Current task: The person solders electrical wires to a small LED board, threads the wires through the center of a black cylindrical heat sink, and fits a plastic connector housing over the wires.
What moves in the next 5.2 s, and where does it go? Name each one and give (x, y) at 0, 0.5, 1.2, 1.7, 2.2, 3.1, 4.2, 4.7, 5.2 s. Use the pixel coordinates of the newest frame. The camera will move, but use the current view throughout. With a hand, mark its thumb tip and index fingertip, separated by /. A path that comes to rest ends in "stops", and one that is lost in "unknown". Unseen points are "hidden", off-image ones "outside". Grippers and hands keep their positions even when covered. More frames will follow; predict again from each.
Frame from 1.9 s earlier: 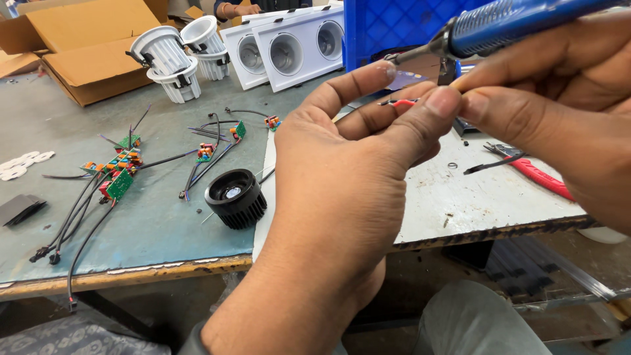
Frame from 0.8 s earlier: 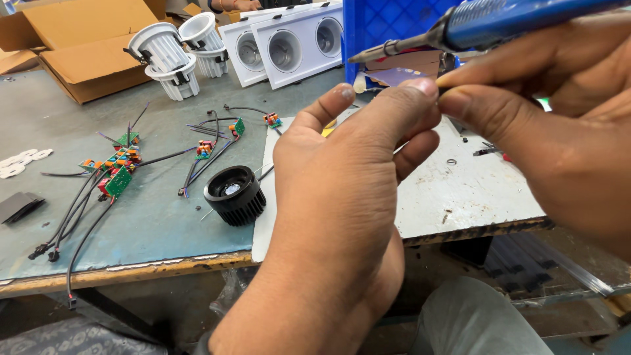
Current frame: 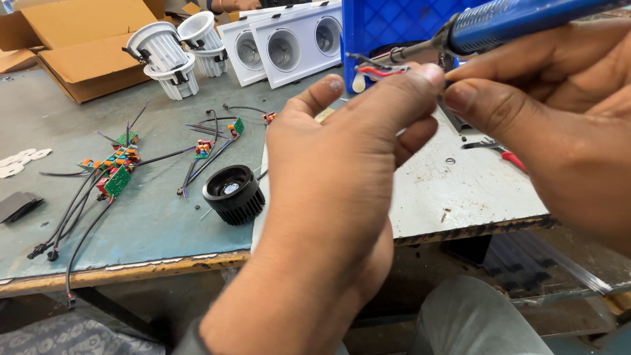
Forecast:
blue soldering iron: (488, 25) (500, 16) (493, 34) (487, 43) (490, 49) (521, 26) (447, 43) (463, 25) (462, 29)
black cable with red and black leads: (442, 84) (441, 74) (441, 86) (443, 89) (429, 84) (474, 58) (418, 87) (440, 68) (439, 72)
black cylindrical heat sink: (234, 194) (234, 194) (234, 194) (234, 194) (234, 194) hidden (263, 94) (262, 84) (273, 84)
left hand: (424, 71)/(361, 70) (403, 56)/(324, 53) (420, 66)/(343, 64) (426, 74)/(350, 67) (372, 50)/(311, 42) (310, 140)/(223, 99) (155, 44)/(253, 54) (142, 66)/(244, 62) (151, 52)/(249, 48)
right hand: (455, 82)/(449, 83) (464, 83)/(466, 78) (463, 98)/(460, 94) (462, 105)/(455, 104) (459, 112)/(465, 110) (490, 74)/(493, 82) (445, 84)/(457, 108) (469, 74)/(471, 82) (469, 78)/(475, 78)

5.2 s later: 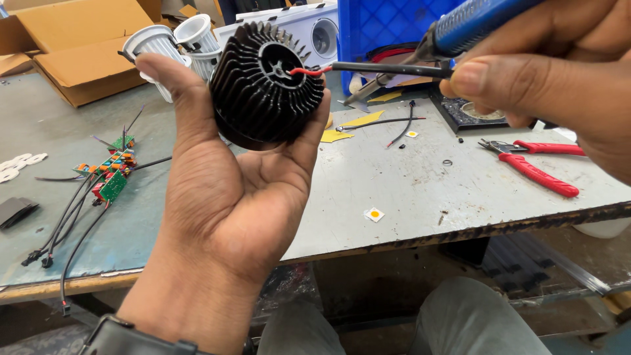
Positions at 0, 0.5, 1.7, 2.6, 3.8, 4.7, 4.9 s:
blue soldering iron: (459, 28) (477, 18) (476, 14) (437, 62) hidden hidden hidden
black cable with red and black leads: (437, 72) (450, 74) (449, 65) (419, 103) (498, 149) (517, 117) (523, 126)
black cylindrical heat sink: (266, 86) (275, 81) (292, 97) (310, 79) hidden hidden outside
left hand: (138, 55)/(242, 49) (181, 49)/(248, 35) (192, 36)/(257, 50) (241, 27)/(292, 42) (545, 14)/outside (610, 11)/outside (607, 19)/outside
right hand: (468, 78)/(473, 77) (472, 87)/(483, 73) (471, 81)/(475, 65) (450, 108)/(471, 24) (499, 83)/(475, 83) (514, 59)/(488, 58) (529, 62)/(511, 65)

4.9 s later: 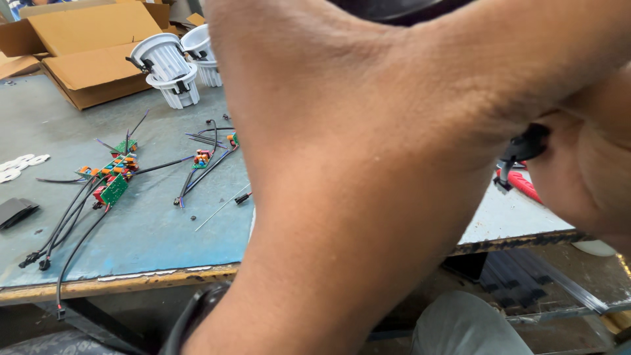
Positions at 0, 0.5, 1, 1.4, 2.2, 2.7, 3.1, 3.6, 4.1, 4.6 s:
blue soldering iron: hidden hidden hidden hidden (547, 11) (540, 18) (538, 13) (544, 20) (539, 26) (535, 31)
black cable with red and black leads: (523, 143) (527, 127) (519, 118) (493, 123) (481, 129) (471, 129) (480, 126) (472, 129) (473, 129) (216, 74)
black cylindrical heat sink: (399, 10) (387, 12) (534, 34) (437, 22) (439, 40) (436, 50) (447, 49) (447, 49) (437, 48) (205, 113)
left hand: (601, 49)/(455, 2) (573, 58)/(442, 8) (481, 75)/(384, 32) (483, 66)/(386, 21) (449, 68)/(365, 24) (398, 64)/(315, 18) (454, 33)/outside (456, 56)/(351, 1) (497, 48)/outside (253, 125)/(188, 39)
right hand: (529, 82)/(511, 84) (542, 70)/(510, 69) (528, 71)/(508, 70) (501, 80)/(488, 69) (486, 85)/(478, 79) (466, 89)/(468, 81) (469, 87)/(459, 78) (465, 99)/(465, 96) (471, 94)/(462, 80) (537, 67)/(510, 68)

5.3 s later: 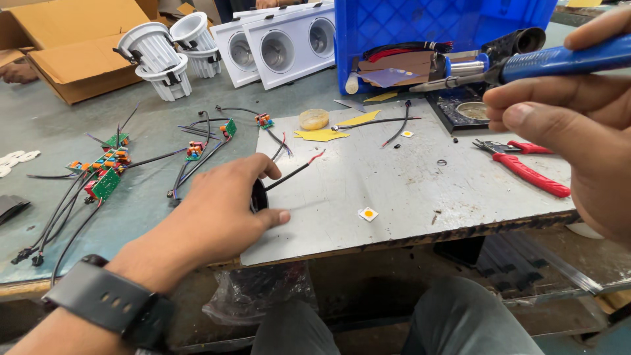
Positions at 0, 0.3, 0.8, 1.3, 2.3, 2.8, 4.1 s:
blue soldering iron: (537, 63) (512, 83) (437, 126) (396, 143) (383, 151) (384, 152) (442, 125)
black cable with red and black leads: (281, 179) (296, 178) (325, 185) (314, 193) (315, 197) (325, 196) (324, 190)
black cylindrical heat sink: (251, 195) (218, 200) (233, 200) (237, 199) (241, 196) (231, 193) (242, 198)
left hand: (285, 219)/(272, 176) (304, 185)/(302, 174) (318, 188)/(318, 186) (326, 192)/(321, 195) (326, 197)/(331, 192) (319, 183)/(332, 191) (329, 197)/(321, 199)
right hand: (532, 103)/(566, 42) (494, 126)/(507, 96) (411, 176)/(431, 123) (384, 194)/(391, 148) (374, 204)/(377, 156) (377, 203)/(377, 154) (420, 144)/(423, 122)

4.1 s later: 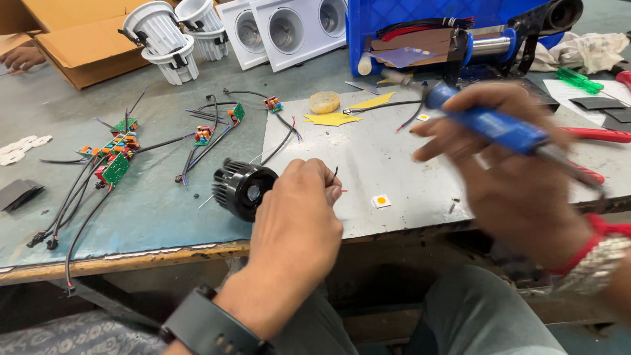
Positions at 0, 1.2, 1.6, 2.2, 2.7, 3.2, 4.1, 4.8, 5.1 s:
blue soldering iron: (463, 110) (543, 128) (526, 138) (545, 124) (547, 143) (533, 145) (533, 135) (541, 41) (485, 77)
black cable with red and black leads: (331, 181) (310, 188) (310, 189) (309, 189) (309, 188) (310, 189) (310, 189) (302, 189) (299, 191)
black cylindrical heat sink: (245, 189) (277, 178) (277, 178) (277, 178) (277, 178) (277, 178) (277, 178) (271, 182) (272, 184)
left hand: (336, 189)/(328, 190) (365, 201)/(358, 201) (366, 202)/(360, 203) (368, 202)/(360, 205) (367, 201)/(360, 206) (368, 202)/(362, 206) (369, 203)/(362, 205) stops
right hand: (438, 132)/(442, 107) (593, 124)/(571, 97) (570, 131)/(555, 115) (580, 122)/(565, 112) (588, 133)/(569, 118) (574, 134)/(549, 112) (584, 122)/(543, 101) (577, 70)/(562, 38) (472, 106)/(465, 62)

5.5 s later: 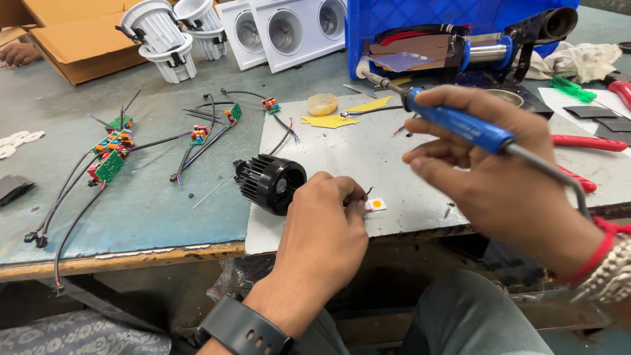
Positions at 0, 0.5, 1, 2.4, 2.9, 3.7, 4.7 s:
blue soldering iron: (439, 113) (402, 146) (396, 141) (388, 116) (376, 134) (385, 137) (380, 128)
black cable with red and black leads: (363, 200) (358, 187) (361, 189) (295, 178) (296, 179) (299, 182) (308, 184)
left hand: (359, 201)/(359, 199) (355, 199)/(352, 194) (355, 195)/(353, 190) (361, 186)/(358, 183) (362, 187)/(360, 182) (361, 190)/(356, 187) (366, 205)/(362, 201)
right hand: (412, 160)/(418, 101) (378, 200)/(385, 128) (381, 197)/(378, 127) (378, 185)/(374, 109) (392, 197)/(357, 127) (382, 198)/(371, 121) (383, 197)/(366, 120)

